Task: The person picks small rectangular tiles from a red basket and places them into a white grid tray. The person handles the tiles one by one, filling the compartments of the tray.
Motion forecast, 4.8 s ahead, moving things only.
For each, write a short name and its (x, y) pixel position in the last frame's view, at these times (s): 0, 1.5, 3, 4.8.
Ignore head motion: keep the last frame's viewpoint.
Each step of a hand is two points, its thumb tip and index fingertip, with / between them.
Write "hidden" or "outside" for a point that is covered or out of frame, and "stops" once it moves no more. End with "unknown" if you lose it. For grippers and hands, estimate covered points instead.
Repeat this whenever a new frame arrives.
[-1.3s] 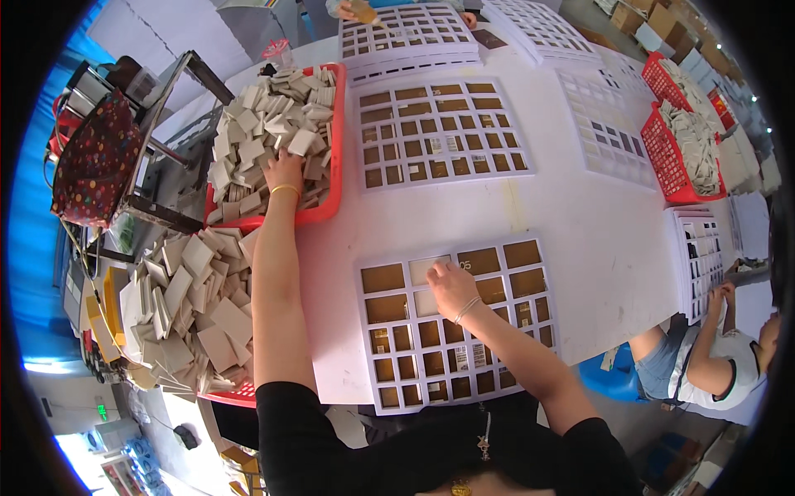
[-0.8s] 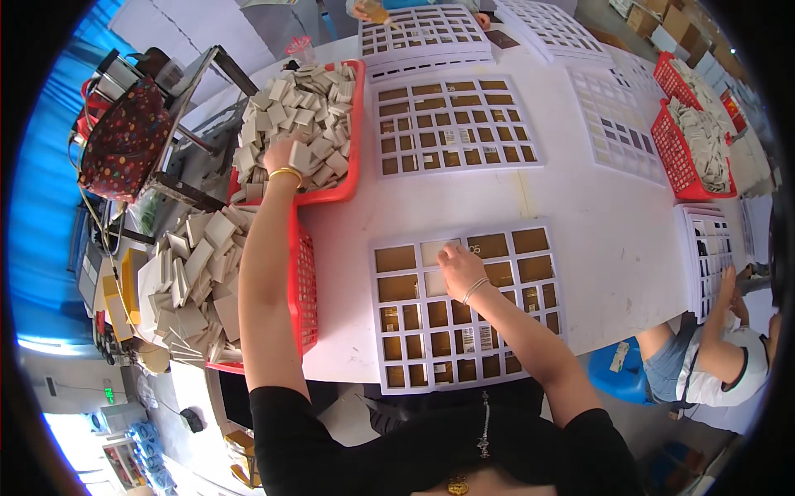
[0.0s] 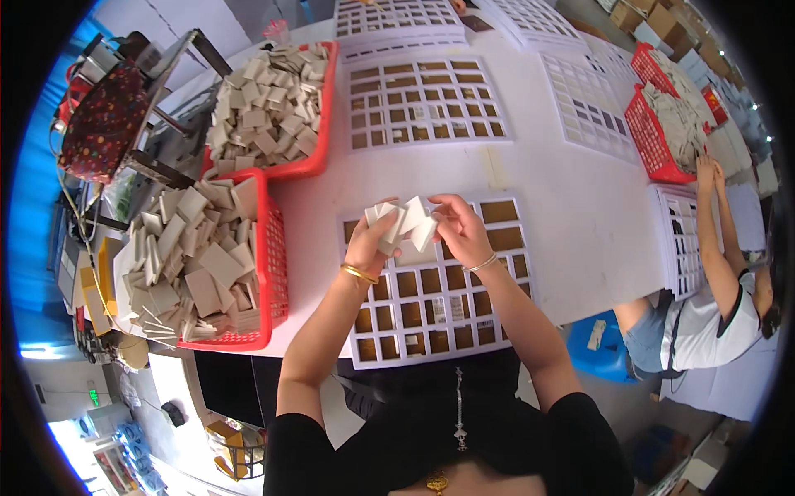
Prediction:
handful of small white tiles: (397, 224) (345, 298) (363, 294) (394, 295)
left hand: (391, 212)/(393, 199) (340, 296)/(335, 282) (361, 292)/(354, 279) (400, 298)/(398, 278)
right hand: (432, 219)/(430, 203) (430, 273)/(421, 270) (422, 295)/(411, 287) (421, 310)/(421, 291)

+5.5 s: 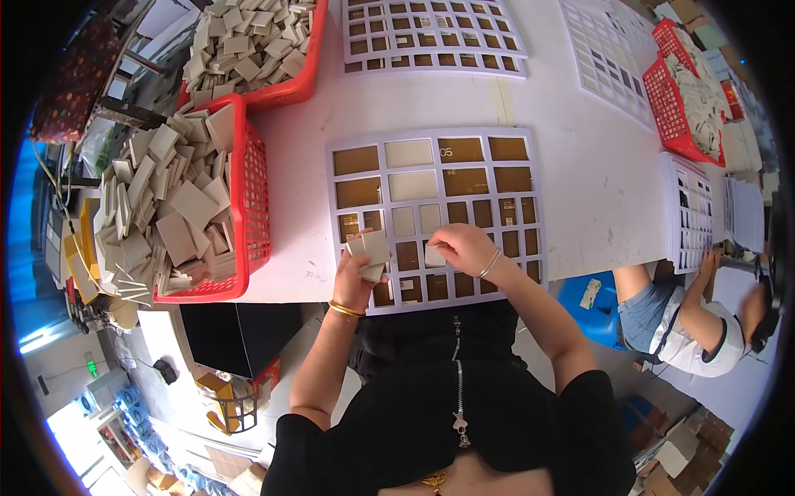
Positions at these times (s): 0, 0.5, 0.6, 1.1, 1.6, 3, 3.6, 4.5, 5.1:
white grid tray: (431, 29) (431, 29) (431, 29) (431, 29) (431, 29) (431, 29) (459, 7) (460, 135) (439, 223)
white grid tray: hidden hidden hidden hidden hidden hidden hidden (447, 138) (439, 222)
handful of small white tiles: (369, 252) (371, 249) (377, 249) (309, 260) (319, 260) (336, 149) (344, 121) (326, 233) (374, 304)
small white tile: hidden (393, 244) (403, 246) (407, 257) (405, 256) hidden hidden hidden hidden
left hand: (366, 251)/(370, 231) (386, 252)/(380, 234) (392, 255)/(387, 237) (316, 251)/(314, 240) (329, 258)/(331, 250) (344, 135)/(342, 128) (340, 101)/(325, 89) (325, 218)/(318, 204) (366, 289)/(368, 276)
right hand: (441, 249)/(438, 243) (435, 243)/(438, 229) (425, 246)/(428, 229) (412, 255)/(414, 246) (420, 259)/(413, 230) (520, 132)/(540, 119) (503, 99)/(528, 84) (511, 203)/(529, 192) (487, 279)/(499, 255)

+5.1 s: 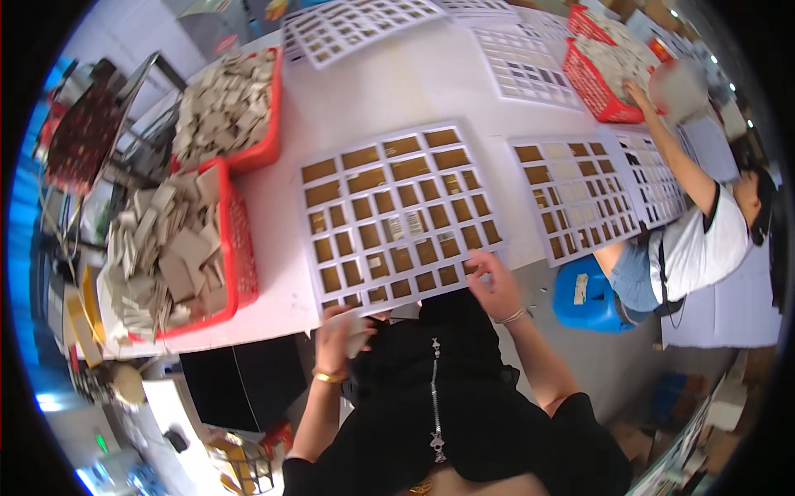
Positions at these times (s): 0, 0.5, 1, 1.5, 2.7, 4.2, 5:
white grid tray: (397, 217) (426, 209) stops
handful of small white tiles: (358, 335) (420, 315) hidden hidden hidden hidden hidden
small white tile: hidden (432, 295) (407, 202) (409, 205) (418, 199) hidden (430, 195)
small white tile: hidden hidden (386, 292) (393, 272) (396, 207) hidden (408, 203)
large white tile: hidden hidden hidden hidden hidden (323, 242) (388, 179)
left hand: (346, 317)/(348, 307) (415, 294)/(421, 296) (391, 290)/(382, 276) (364, 255)/(378, 247) (400, 225)/(400, 208) (335, 241)/(324, 224) (376, 179)/(367, 176)
right hand: (468, 281)/(472, 254) (431, 300)/(434, 287) (410, 199)/(408, 191) (403, 214)/(401, 198) (429, 193)/(420, 185) (389, 226)/(379, 186) (410, 144)/(411, 134)

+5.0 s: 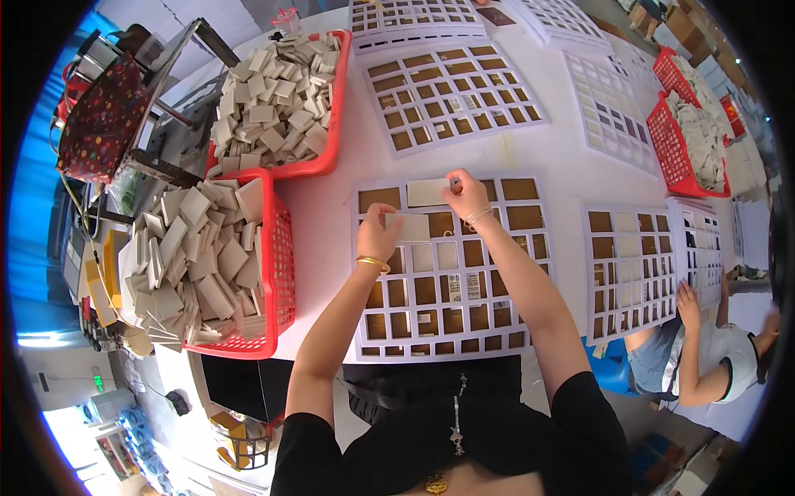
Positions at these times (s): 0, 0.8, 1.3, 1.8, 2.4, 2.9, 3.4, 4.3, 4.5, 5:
large white tile: (409, 227) (425, 222) stops
small white tile: hidden hidden hidden hidden hidden (332, 95) (427, 241) (424, 288) stops
small white tile: hidden hidden hidden hidden hidden hidden (443, 249) (449, 285) stops
left hand: (399, 219)/(390, 214) (408, 216)/(403, 212) (411, 224)/(418, 216) (411, 233)/(422, 227) (297, 141)/(307, 110) (337, 99)/(332, 84) (436, 247)/(429, 232) (422, 278)/(426, 273) (416, 282)/(417, 272) (418, 299)/(425, 296)
right hand: (444, 190)/(448, 179) (444, 196)/(445, 192) (454, 230)/(451, 222) (442, 246)/(443, 225) (434, 249)/(439, 225) (434, 246)/(439, 228) (446, 255)/(445, 238) (455, 281)/(451, 273) (454, 286)/(454, 279) (454, 300)/(452, 297)

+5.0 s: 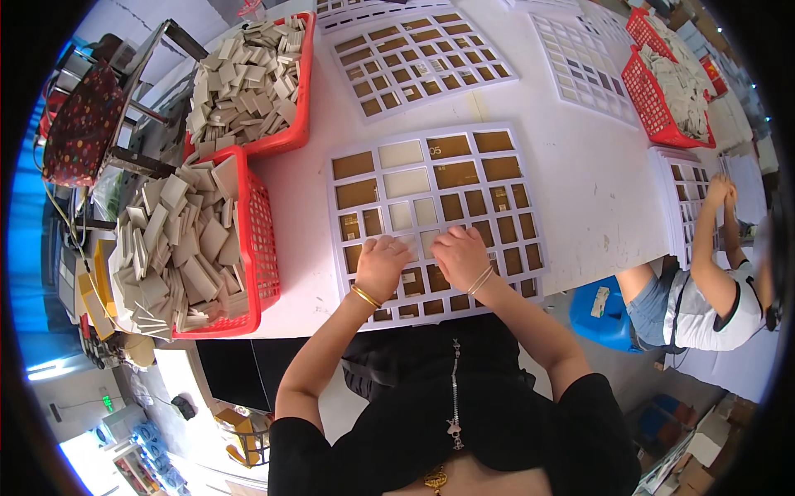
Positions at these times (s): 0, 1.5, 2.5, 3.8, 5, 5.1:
white grid tray: (434, 219) (604, 212) (620, 221) stops
large white tile: hidden hidden hidden (455, 228) (399, 183) (393, 185)
left hand: (402, 259)/(408, 255) (492, 268)/(492, 237) (229, 280)/(215, 276) (399, 239)/(390, 218) (401, 248)/(401, 227) (400, 249)/(400, 227)
right hand: (439, 257)/(436, 254) (652, 226)/(672, 222) (475, 209)/(476, 195) (465, 230)/(473, 211) (412, 176)/(412, 171) (407, 180)/(406, 177)

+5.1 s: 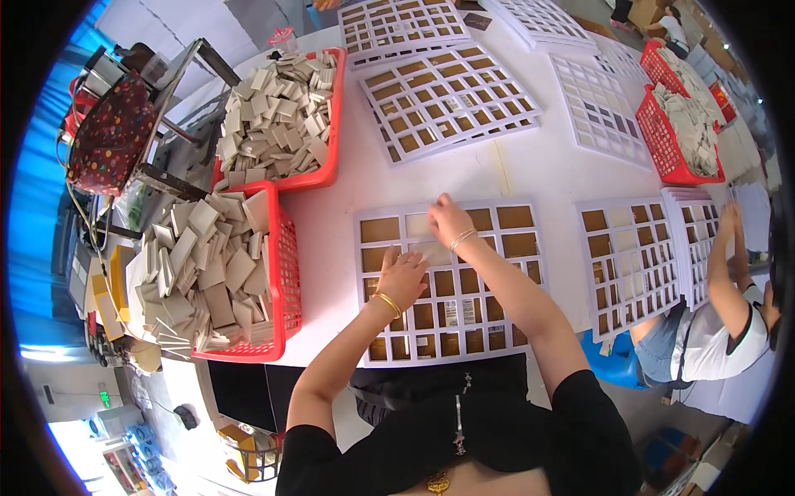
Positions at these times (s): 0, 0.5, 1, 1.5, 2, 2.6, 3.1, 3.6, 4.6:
handful of small white tiles: hidden hidden hidden (282, 138) (268, 142) (299, 133) (433, 252) (407, 288) (405, 296)
small white tile: hidden hidden hidden hidden hidden hidden (429, 241) (458, 247) (427, 285)
left hand: (424, 286)/(425, 265) (327, 143)/(323, 134) (316, 166)/(318, 141) (293, 140)/(276, 130) (270, 146)/(254, 135) (295, 128)/(298, 126) (435, 254)/(444, 244) (405, 281)/(409, 264) (411, 281)/(408, 275)
right hand: (434, 220)/(433, 217) (432, 244)/(429, 235) (435, 247)/(429, 235) (432, 247)/(428, 234) (431, 245)/(425, 233) (431, 240)/(423, 225) (430, 241)/(433, 235) (457, 247)/(461, 243) (427, 282)/(426, 269)

